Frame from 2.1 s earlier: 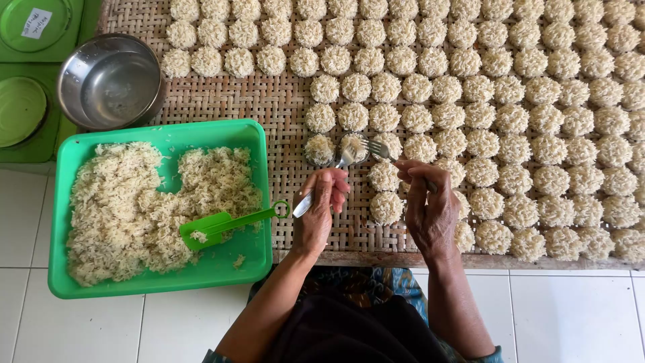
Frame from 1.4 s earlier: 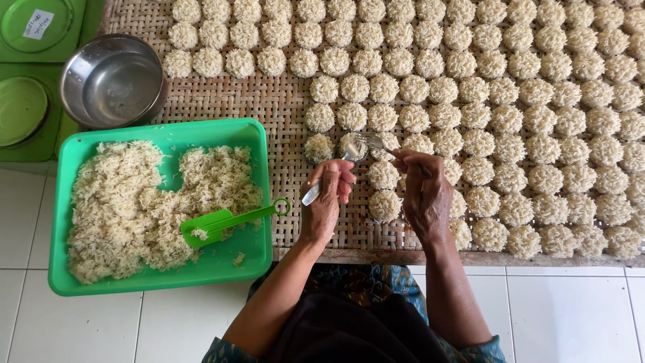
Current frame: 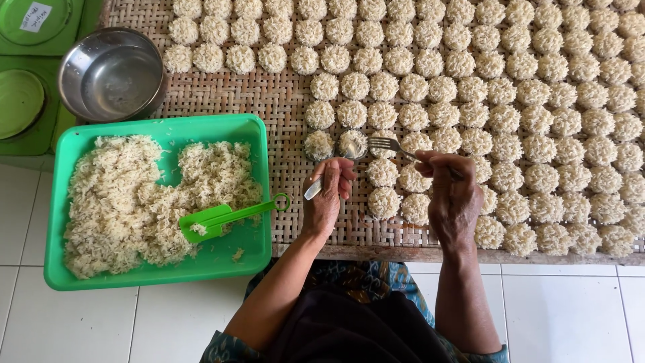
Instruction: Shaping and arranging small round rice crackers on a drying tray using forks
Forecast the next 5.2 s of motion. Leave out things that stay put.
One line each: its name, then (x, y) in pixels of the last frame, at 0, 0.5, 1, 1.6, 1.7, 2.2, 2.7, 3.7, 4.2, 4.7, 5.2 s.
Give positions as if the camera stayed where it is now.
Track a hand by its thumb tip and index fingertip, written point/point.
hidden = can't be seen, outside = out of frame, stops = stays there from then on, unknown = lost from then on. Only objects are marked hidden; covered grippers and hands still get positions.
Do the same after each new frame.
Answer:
metal spoon: (330, 172) (333, 171) (316, 174) (313, 181) (314, 181) (315, 181) (317, 180) (316, 181) (327, 182) (329, 182) (318, 180)
metal fork: (408, 154) (403, 150) (402, 155) (395, 156) (389, 158) (385, 154) (398, 151) (401, 152) (403, 156) (394, 162) (402, 152)
left hand: (334, 162)/(352, 166) (339, 160)/(355, 165) (317, 163)/(337, 164) (315, 171)/(333, 174) (316, 171)/(334, 173) (317, 173)/(336, 175) (324, 169)/(340, 172) (321, 173)/(338, 176) (331, 172)/(348, 177) (335, 172)/(351, 177) (324, 170)/(341, 175)
right hand: (440, 159)/(433, 157) (426, 152)/(419, 152) (421, 157)/(413, 158) (418, 157)/(412, 159) (414, 159)/(407, 161) (409, 152)/(403, 153) (425, 151)/(420, 154) (429, 150)/(424, 152) (429, 156)/(422, 158) (420, 162)/(411, 163) (429, 153)/(422, 153)

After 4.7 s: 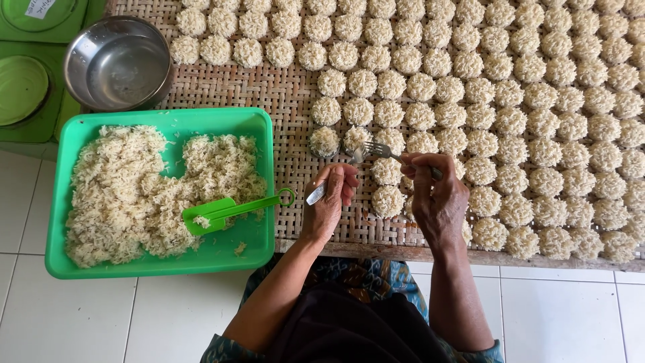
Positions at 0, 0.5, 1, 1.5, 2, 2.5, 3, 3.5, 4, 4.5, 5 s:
metal spoon: (334, 177) (323, 175) (322, 179) (321, 179) (322, 177) (321, 177) (319, 162) (321, 160) (330, 155) (312, 167) (314, 171)
metal fork: (400, 159) (408, 149) (399, 151) (396, 150) (402, 151) (403, 145) (399, 142) (401, 142) (405, 133) (389, 140) (386, 147)
left hand: (340, 168)/(356, 173) (329, 166)/(345, 170) (328, 170)/(344, 173) (325, 170)/(342, 175) (327, 168)/(343, 173) (326, 167)/(343, 172) (323, 152)/(342, 156) (324, 150)/(342, 153) (335, 144)/(352, 149) (318, 156)/(336, 158) (320, 159)/(337, 164)
right hand: (426, 160)/(417, 161) (436, 150)/(429, 150) (425, 150)/(420, 150) (421, 148)/(411, 149) (425, 151)/(420, 152) (423, 147)/(416, 146) (417, 145)/(413, 146) (423, 144)/(416, 146) (427, 133)/(418, 133) (412, 139)/(405, 139) (409, 147)/(402, 148)

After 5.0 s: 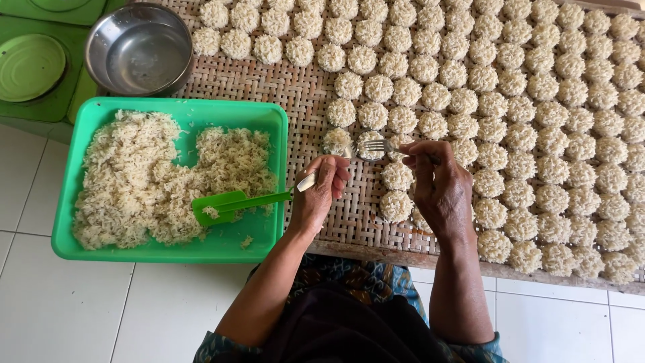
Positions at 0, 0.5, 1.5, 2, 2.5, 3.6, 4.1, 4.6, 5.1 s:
metal spoon: (324, 169) (325, 169) (329, 163) (339, 157) (328, 155) (313, 154) (310, 157) (314, 158) (325, 161)
metal fork: (400, 150) (405, 154) (408, 146) (421, 144) (419, 138) (378, 131) (379, 136) (378, 147) (409, 149)
left hand: (332, 158)/(348, 165) (332, 158)/(349, 165) (336, 152)/(353, 159) (347, 147)/(363, 154) (334, 144)/(352, 150) (319, 142)/(338, 148) (315, 143)/(333, 148) (319, 145)/(338, 151) (331, 150)/(349, 155)
right hand: (422, 151)/(416, 152) (426, 153)/(419, 155) (432, 147)/(424, 145) (440, 145)/(434, 146) (440, 138)/(434, 137) (398, 125)/(390, 126) (396, 133)/(389, 134) (395, 143)/(388, 142) (441, 145)/(434, 145)

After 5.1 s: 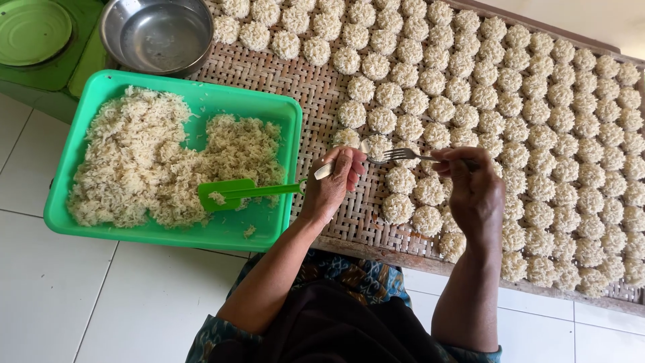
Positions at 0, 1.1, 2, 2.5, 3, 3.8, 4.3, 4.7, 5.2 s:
metal spoon: (341, 160) (346, 168) (308, 149) (314, 157) (323, 155) (321, 139) (325, 138) (324, 145) (323, 145)
metal fork: (425, 157) (437, 151) (407, 139) (390, 147) (393, 139) (386, 135) (391, 136) (405, 139) (400, 148)
left hand: (349, 150)/(364, 158) (355, 159)/(370, 166) (314, 138)/(330, 144) (321, 148)/(336, 155) (329, 146)/(344, 151) (326, 133)/(336, 133) (331, 136)/(340, 137) (338, 142)/(346, 144) (331, 143)/(341, 144)
right hand: (456, 157)/(449, 156) (463, 152)/(455, 153) (427, 141)/(422, 140) (414, 144)/(409, 148) (415, 139)/(407, 138) (409, 136)/(404, 137) (419, 136)/(412, 136) (431, 134)/(425, 138) (425, 143)/(418, 146)

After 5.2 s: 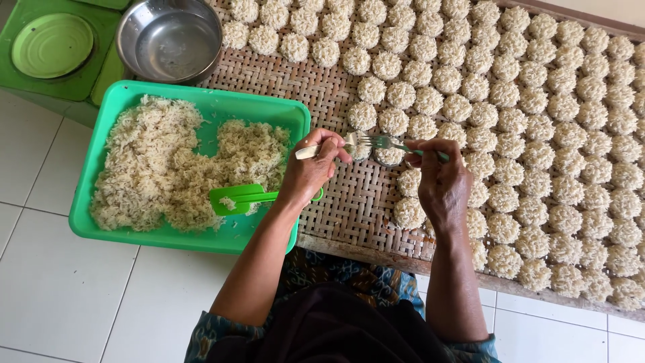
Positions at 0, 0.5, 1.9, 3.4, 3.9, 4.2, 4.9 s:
metal spoon: (324, 147) (321, 157) (318, 156) (315, 147) (305, 137) (320, 136) (329, 133)
metal fork: (404, 148) (408, 146) (381, 151) (373, 141) (369, 130) (387, 130) (389, 131)
left hand: (333, 144)/(343, 146) (329, 154)/(337, 158) (322, 154)/(331, 157) (320, 146)/(329, 149) (314, 134)/(322, 136) (328, 132)/(338, 135) (339, 131)/(348, 135)
right hand: (429, 143)/(423, 146) (432, 141)/(427, 147) (404, 151)/(395, 151) (395, 142)/(386, 142) (388, 130)/(378, 127) (409, 127)/(403, 127) (407, 130)/(402, 131)

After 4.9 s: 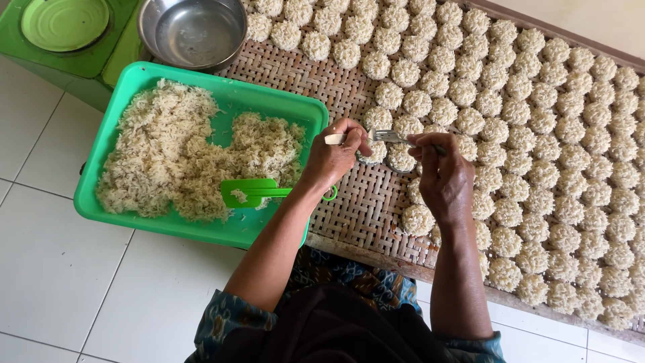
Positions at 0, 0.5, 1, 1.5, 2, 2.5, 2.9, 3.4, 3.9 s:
metal spoon: (349, 137) (359, 150) (356, 156) (334, 148) (334, 148) (330, 145) (331, 134) (330, 141) (340, 148)
metal fork: (409, 141) (420, 155) (426, 162) (408, 165) (396, 163) (376, 159) (389, 146) stops
left hand: (358, 136)/(367, 140) (371, 150)/(379, 155) (365, 156)/(372, 161) (344, 147)/(352, 151) (337, 140)/(344, 145) (336, 141)/(344, 146) (338, 130)/(346, 134) (336, 138)/(345, 142) (345, 146)/(353, 151)
right hand: (428, 142)/(423, 142) (442, 155)/(435, 156) (453, 162)/(444, 160) (437, 167)/(430, 166) (425, 165)/(416, 166) (393, 160)/(383, 159) (411, 150)/(403, 152) stops

